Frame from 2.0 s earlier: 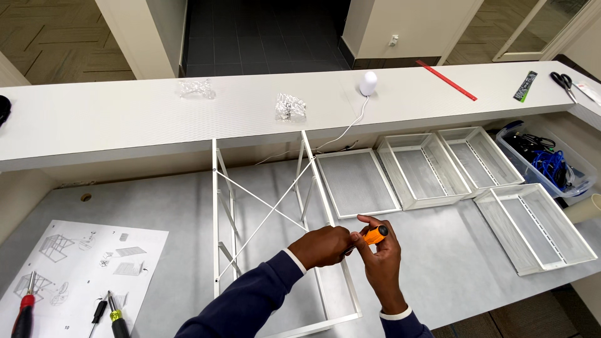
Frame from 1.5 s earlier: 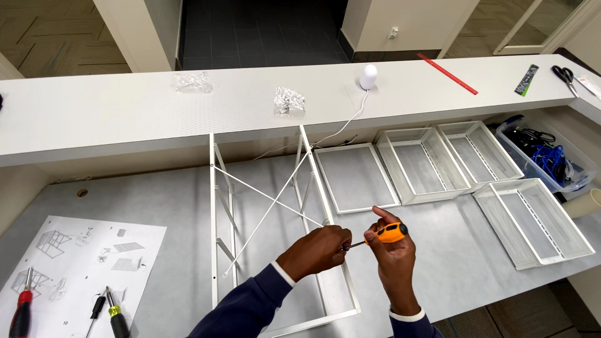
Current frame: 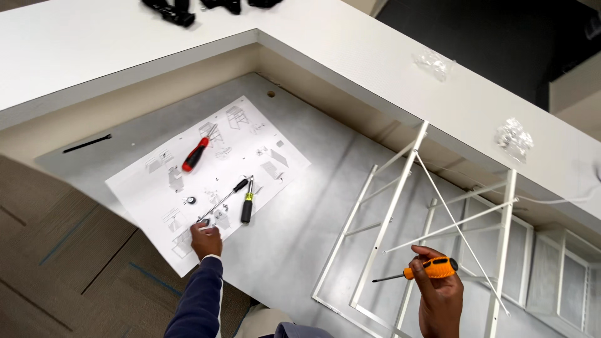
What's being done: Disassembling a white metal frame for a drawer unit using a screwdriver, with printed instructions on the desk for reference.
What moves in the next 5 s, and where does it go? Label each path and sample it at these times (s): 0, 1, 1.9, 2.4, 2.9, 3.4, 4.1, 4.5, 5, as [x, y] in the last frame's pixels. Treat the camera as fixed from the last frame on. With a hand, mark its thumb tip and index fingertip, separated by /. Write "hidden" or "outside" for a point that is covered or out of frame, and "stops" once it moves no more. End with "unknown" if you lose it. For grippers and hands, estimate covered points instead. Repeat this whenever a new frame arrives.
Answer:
orange-handled screwdriver: [424, 269] [464, 156] [447, 137] [445, 133] [438, 130] [429, 134] [438, 126] [432, 130] [434, 129]
left hand: [213, 228]/[206, 224] [394, 255]/[402, 229] [390, 252]/[397, 231] [400, 216]/[398, 203] [439, 129]/[450, 118] [447, 122]/[435, 116] [453, 136]/[446, 121] [442, 132]/[441, 123] [434, 136]/[445, 123]
right hand: [415, 262]/[415, 249] [457, 150]/[466, 150] [431, 138]/[443, 134] [428, 137]/[443, 134] [424, 135]/[424, 128] [413, 133]/[416, 128] [418, 137]/[415, 131] [416, 139]/[421, 132] [419, 138]/[423, 130]

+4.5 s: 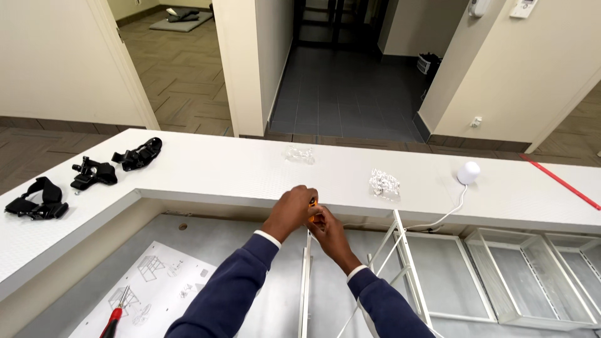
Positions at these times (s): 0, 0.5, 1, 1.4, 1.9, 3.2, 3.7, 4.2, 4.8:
orange-handled screwdriver: [313, 208] [313, 208] [317, 215] [314, 210] [306, 206] [320, 208] [314, 203] [324, 203] [353, 219]
left hand: [318, 208]/[315, 201] [313, 214]/[316, 200] [316, 217]/[324, 208] [315, 213]/[319, 204] [313, 212]/[308, 206] [308, 233]/[310, 228] [311, 231]/[306, 233] [315, 228]/[309, 224] [241, 280]/[243, 289]
right hand: [305, 221]/[308, 212] [307, 219]/[309, 210] [310, 220]/[307, 217] [304, 216]/[307, 205] [301, 218]/[309, 205] [309, 211]/[312, 203] [314, 210]/[323, 193] [325, 200]/[327, 191] [357, 216]/[358, 206]

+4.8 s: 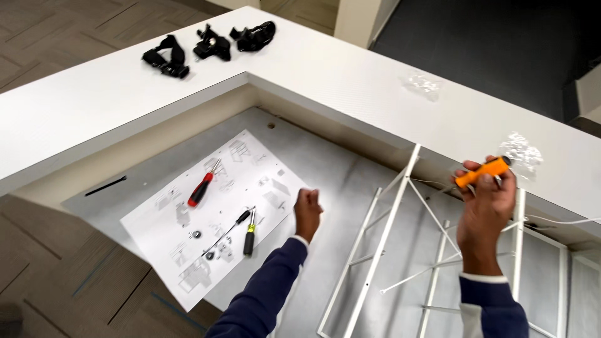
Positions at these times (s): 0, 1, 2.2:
orange-handled screwdriver: [477, 175] [535, 308] [446, 247]
left hand: [316, 190]/[315, 198] [250, 234]/[247, 234] [392, 264]/[392, 257]
right hand: [488, 173]/[490, 163] [548, 306]/[546, 296] [445, 251]/[443, 246]

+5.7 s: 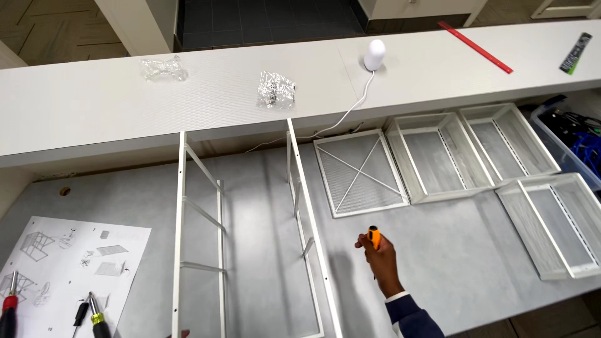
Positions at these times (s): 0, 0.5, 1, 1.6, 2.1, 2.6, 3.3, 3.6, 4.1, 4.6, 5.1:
orange-handled screwdriver: [375, 240] [398, 276] outside outside outside outside outside outside [353, 327] [347, 306] [344, 303]
short white metal bar: outside outside outside outside outside outside outside outside [280, 337] outside outside
right hand: [361, 238]/[361, 240] [404, 263]/[390, 267] [297, 336]/[302, 310] outside outside outside outside outside [336, 317]/[344, 309] [330, 299]/[336, 300] [326, 297]/[334, 302]

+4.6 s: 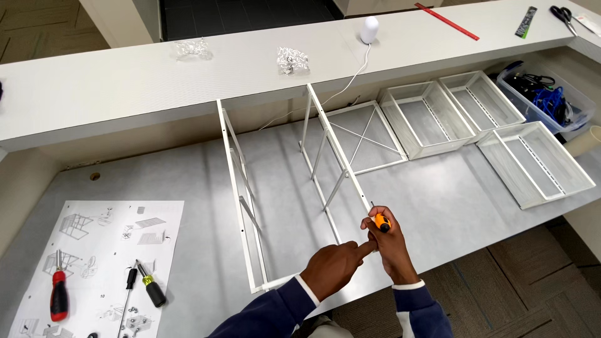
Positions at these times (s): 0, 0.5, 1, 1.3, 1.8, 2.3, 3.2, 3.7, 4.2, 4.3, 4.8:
orange-handled screwdriver: [380, 221] [377, 220] [389, 215] [390, 215] [401, 216] [349, 298] [357, 313] [359, 239] [366, 224] [366, 224] [363, 234]
short white metal bar: [315, 268] [317, 264] [311, 263] [327, 278] [290, 298] [319, 294] [338, 302] [457, 212] [405, 184] [397, 183] [339, 167]
left hand: [355, 260]/[369, 251] [341, 260]/[370, 247] [339, 259]/[370, 244] [360, 280]/[373, 256] [365, 329]/[384, 305] outside [322, 317]/[328, 323] [345, 254]/[350, 257] [358, 236]/[364, 242] [358, 236]/[364, 241] [356, 245]/[361, 248]
right hand: [365, 219]/[370, 219] [361, 219]/[369, 221] [373, 214]/[381, 216] [375, 215]/[381, 215] [379, 214]/[393, 211] [359, 293]/[326, 304] [352, 323]/[331, 303] [456, 214]/[434, 218] [401, 184]/[393, 183] [394, 187]/[385, 187] [339, 176]/[333, 175]

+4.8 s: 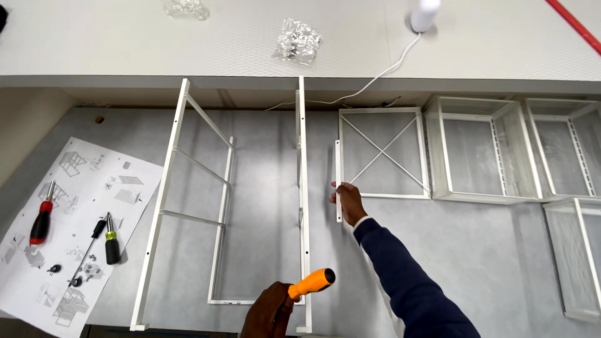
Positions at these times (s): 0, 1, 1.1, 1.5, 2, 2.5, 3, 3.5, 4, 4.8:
orange-handled screwdriver: [307, 285] [300, 301] [300, 302] [298, 296] [288, 290] [249, 318] [265, 319] [166, 266] [148, 264] [179, 289]
short white metal bar: [338, 181] [332, 157] [331, 158] [327, 161] stops
white metal drawer frame: [239, 207] [239, 207] [239, 207] [239, 207] [239, 207] [239, 207] [239, 207] [244, 215] [231, 219] [224, 222]
right hand: [338, 189]/[332, 185] [331, 168]/[334, 168] [332, 167]/[335, 167] [335, 169]/[336, 168] [354, 236]/[350, 229] [250, 336]/[238, 317] [255, 323]/[248, 320] [149, 281]/[166, 282] [137, 277]/[142, 283] [162, 300]/[170, 304]

